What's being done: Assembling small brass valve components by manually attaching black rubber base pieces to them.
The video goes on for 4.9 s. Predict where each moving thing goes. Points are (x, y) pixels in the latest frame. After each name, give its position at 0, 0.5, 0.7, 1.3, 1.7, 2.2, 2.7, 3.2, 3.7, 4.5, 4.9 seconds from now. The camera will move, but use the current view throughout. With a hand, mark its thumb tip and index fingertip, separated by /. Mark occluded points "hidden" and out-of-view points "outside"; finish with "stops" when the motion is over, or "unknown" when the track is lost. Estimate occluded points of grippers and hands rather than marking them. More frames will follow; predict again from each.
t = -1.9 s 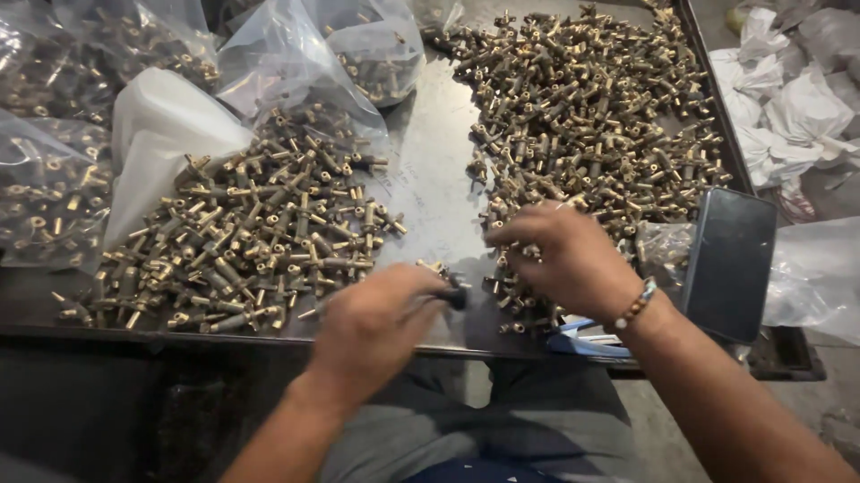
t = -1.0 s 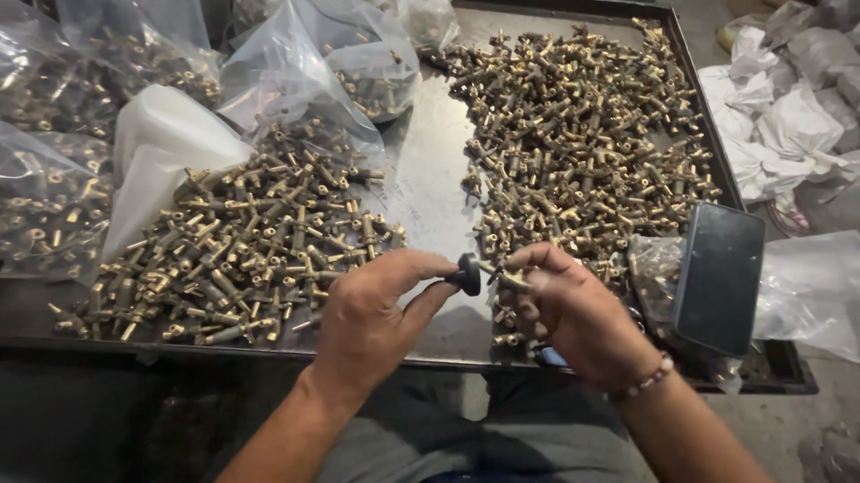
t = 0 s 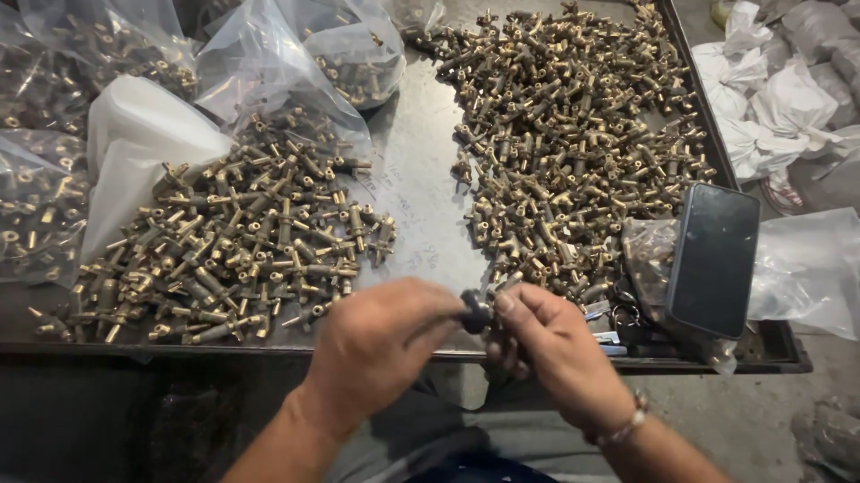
black rubber knob piece: (473, 311) (385, 288) (406, 295) (427, 299) (425, 289) (454, 278) (453, 315) (353, 271) (376, 289) (403, 296) (428, 286)
brass valve: hidden hidden hidden hidden (478, 275) (490, 274) (486, 314) (436, 257) hidden hidden hidden
brass valve: hidden hidden hidden (460, 254) (462, 254) (462, 254) (462, 254) (453, 256) (447, 258) (457, 271) (476, 269)
left hand: (452, 323)/(451, 303) (373, 303)/(360, 284) (395, 308)/(383, 291) (416, 311)/(412, 294) (411, 305)/(405, 289) (439, 293)/(437, 270) (436, 320)/(442, 307) (356, 297)/(342, 276) (363, 305)/(354, 288) (391, 312)/(385, 296) (412, 301)/(403, 280)
right hand: (506, 304)/(497, 321) (463, 234)/(486, 220) (459, 248)/(472, 237) (468, 280)/(486, 264) (468, 286)/(476, 269) (499, 270)/(488, 280) (479, 318)/(472, 302) (465, 252)/(447, 258) (466, 261)/(444, 251) (452, 288)/(456, 257) (492, 254)/(486, 274)

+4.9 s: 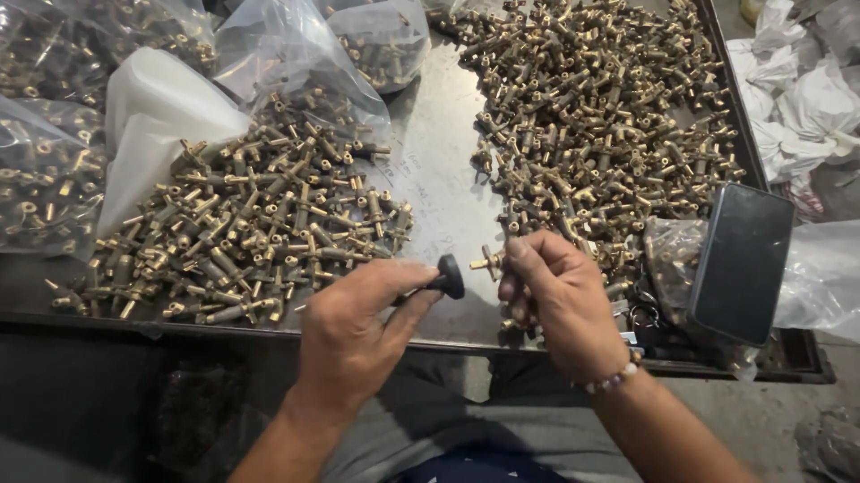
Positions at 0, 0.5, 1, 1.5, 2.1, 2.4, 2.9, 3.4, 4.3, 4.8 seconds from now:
black rubber knob piece: (450, 276) (473, 295) (477, 320) (405, 283) (444, 298) (440, 299) (470, 302) (481, 314) (458, 279) (473, 292)
brass valve: (497, 262) (496, 291) (502, 318) hidden hidden hidden hidden hidden hidden hidden
brass valve: hidden hidden hidden hidden (488, 314) (481, 305) (499, 301) (503, 315) hidden hidden
brass valve: hidden hidden hidden hidden (487, 266) (487, 266) (487, 266) (487, 266) (491, 277) (503, 292)
left hand: (433, 292)/(425, 270) (456, 310)/(456, 289) (453, 335)/(461, 313) (390, 297)/(379, 280) (431, 313)/(425, 298) (429, 312)/(423, 298) (449, 311)/(447, 291) (463, 325)/(462, 306) (445, 292)/(441, 272) (458, 305)/(459, 281)
right hand: (514, 246)/(506, 267) (508, 284)/(498, 296) (507, 311)/(511, 336) (518, 276)/(503, 252) (497, 312)/(476, 290) (496, 324)/(488, 312) (503, 309)/(495, 293) (511, 317)/(498, 315) (503, 288)/(500, 274) (519, 305)/(511, 293)

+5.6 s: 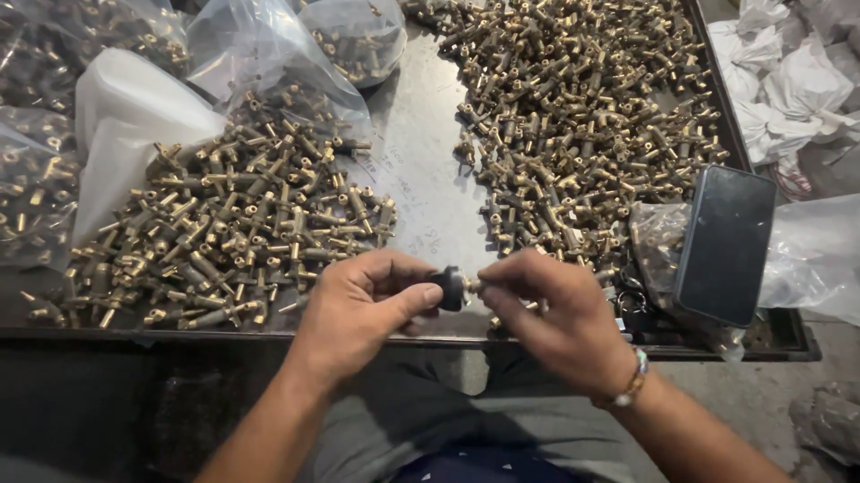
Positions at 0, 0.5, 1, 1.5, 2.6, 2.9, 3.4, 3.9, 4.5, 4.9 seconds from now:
black rubber knob piece: (451, 288) (331, 242) (424, 280) (472, 298) (408, 287) (427, 297) (467, 289) (460, 316) (363, 271) (470, 265)
brass valve: (478, 287) (400, 240) hidden hidden hidden hidden hidden hidden hidden hidden
brass valve: (496, 322) (496, 322) (499, 280) (505, 288) (451, 211) hidden hidden hidden hidden hidden
brass valve: hidden hidden hidden hidden (507, 282) (504, 279) (510, 278) (494, 313) hidden hidden
left hand: (429, 294)/(435, 281) (323, 261)/(306, 244) (412, 293)/(407, 276) (456, 314)/(457, 288) (394, 302)/(384, 284) (418, 315)/(411, 295) (452, 303)/(447, 281) (441, 319)/(447, 308) (350, 293)/(330, 272) (455, 277)/(448, 262)
right hand: (488, 296)/(489, 281) (463, 251)/(464, 195) (496, 311)/(504, 296) (526, 292)/(513, 281) (503, 228)/(484, 193) (513, 300)/(502, 267) (529, 283)/(523, 267) (502, 332)/(507, 313) (499, 235)/(472, 189) (489, 256)/(479, 252)

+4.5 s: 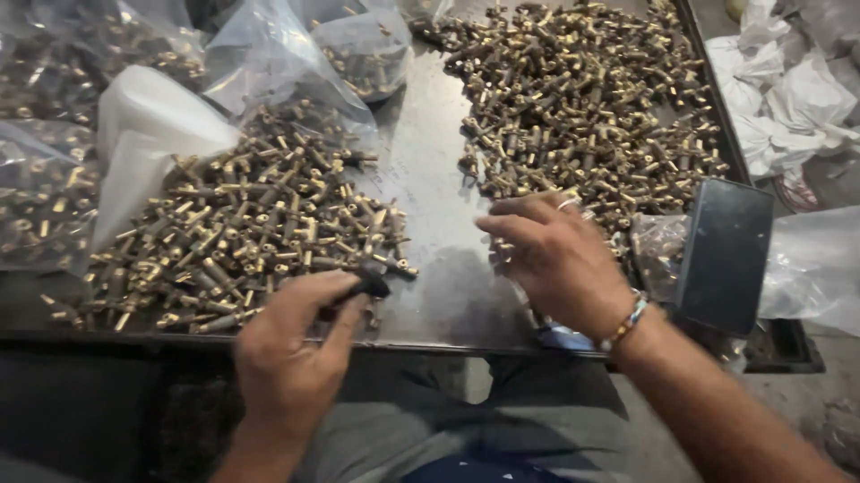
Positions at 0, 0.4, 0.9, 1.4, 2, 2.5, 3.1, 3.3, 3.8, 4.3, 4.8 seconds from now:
black rubber knob piece: (372, 280) (475, 277) (471, 273) (469, 307) (404, 288) (429, 292) (458, 291) (456, 287) (459, 293) (449, 312) (386, 284)
brass valve: hidden (485, 232) (508, 269) (493, 303) (401, 230) hidden hidden hidden hidden hidden hidden
brass valve: hidden hidden (481, 230) (481, 230) (472, 242) (465, 251) (487, 293) (489, 292) (492, 291) (476, 306) (444, 245)
left hand: (360, 302)/(341, 281) (461, 288)/(454, 274) (457, 286)/(455, 268) (452, 308)/(458, 302) (392, 307)/(383, 286) (415, 311)/(408, 290) (443, 306)/(441, 283) (440, 302)/(440, 280) (442, 308)/(443, 287) (428, 317)/(435, 306) (377, 302)/(366, 284)
right hand: (503, 247)/(477, 204) (494, 268)/(484, 264) (524, 273)/(520, 258) (503, 315)/(501, 298) (451, 253)/(453, 194) (472, 269)/(478, 256) (485, 306)/(475, 288) (491, 299)/(485, 286) (510, 283)/(495, 303) (481, 316)/(471, 306) (476, 243)/(466, 267)

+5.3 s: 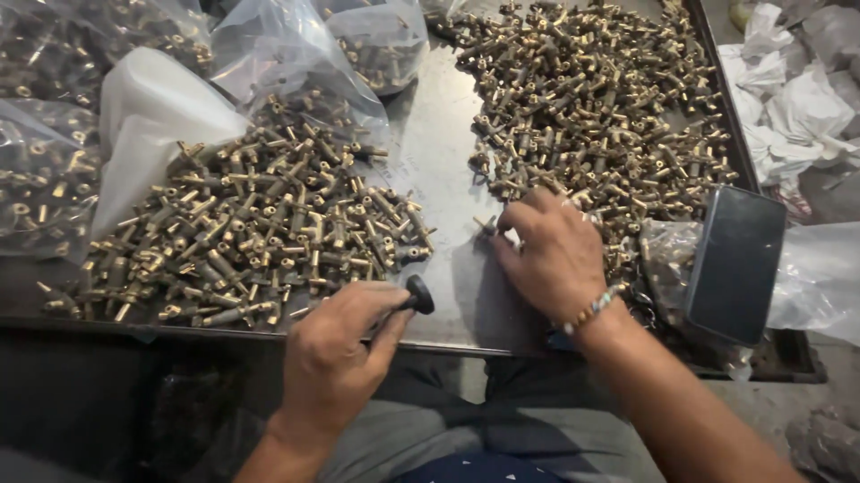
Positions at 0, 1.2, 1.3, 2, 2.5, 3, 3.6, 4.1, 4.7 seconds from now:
black rubber knob piece: (418, 295) (475, 299) (474, 304) (415, 295) (478, 233) (445, 192) (463, 273) (473, 298) (470, 298)
brass valve: (492, 231) (495, 296) (496, 301) (401, 219) hidden hidden hidden hidden hidden
brass valve: hidden hidden hidden hidden hidden hidden (497, 299) (526, 291) (516, 288)
left hand: (405, 316)/(399, 297) (455, 311)/(455, 290) (453, 315)/(453, 295) (400, 317)/(396, 299) (464, 242)/(464, 228) (428, 197)/(431, 191) (450, 286)/(446, 273) (456, 314)/(453, 296) (456, 315)/(453, 295)
right hand: (498, 240)/(514, 232) (504, 290)/(489, 305) (504, 297)/(489, 304) (455, 232)/(439, 205) (474, 169)/(470, 156) (487, 282)/(471, 267) (494, 316)/(509, 300) (537, 299)/(517, 252) (535, 281)/(524, 279)

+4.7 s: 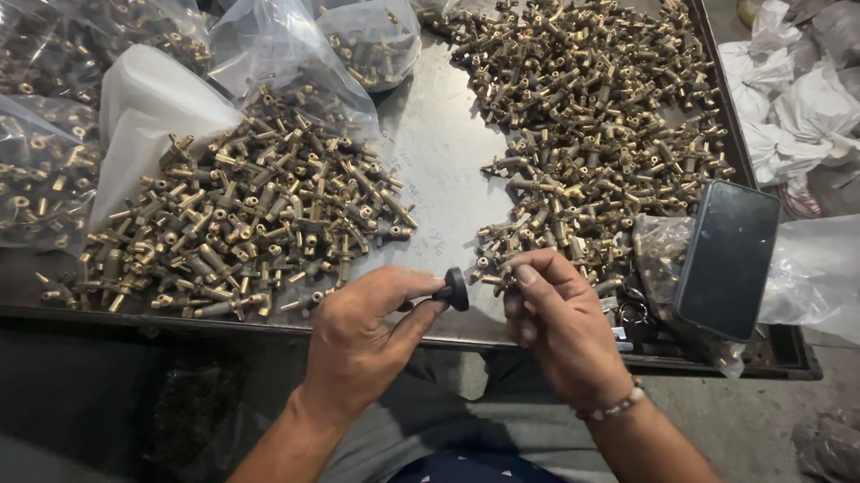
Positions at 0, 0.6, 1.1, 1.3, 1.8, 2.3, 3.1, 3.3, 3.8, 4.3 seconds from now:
black rubber knob piece: (454, 288) (467, 289) (480, 316) (480, 314) (350, 248) (409, 278) (468, 311) (460, 313) (406, 290) (434, 290)
brass valve: (505, 280) (496, 286) (512, 315) (503, 309) (358, 184) hidden hidden hidden hidden hidden
brass valve: hidden hidden hidden hidden hidden (479, 270) (492, 307) (487, 314) (393, 186) hidden
left hand: (441, 306)/(438, 285) (449, 305)/(448, 278) (461, 331)/(467, 314) (455, 335)/(467, 318) (343, 273)/(326, 257) (394, 295)/(386, 276) (445, 318)/(444, 294) (444, 326)/(449, 312) (391, 308)/(385, 288) (420, 306)/(417, 289)
right hand: (524, 274)/(513, 272) (514, 288)/(500, 290) (513, 320)/(504, 319) (509, 303)/(505, 331) (391, 200)/(375, 159) (471, 263)/(480, 255) (499, 324)/(496, 301) (495, 327)/(491, 307) (468, 218)/(467, 161) (497, 246)/(494, 238)

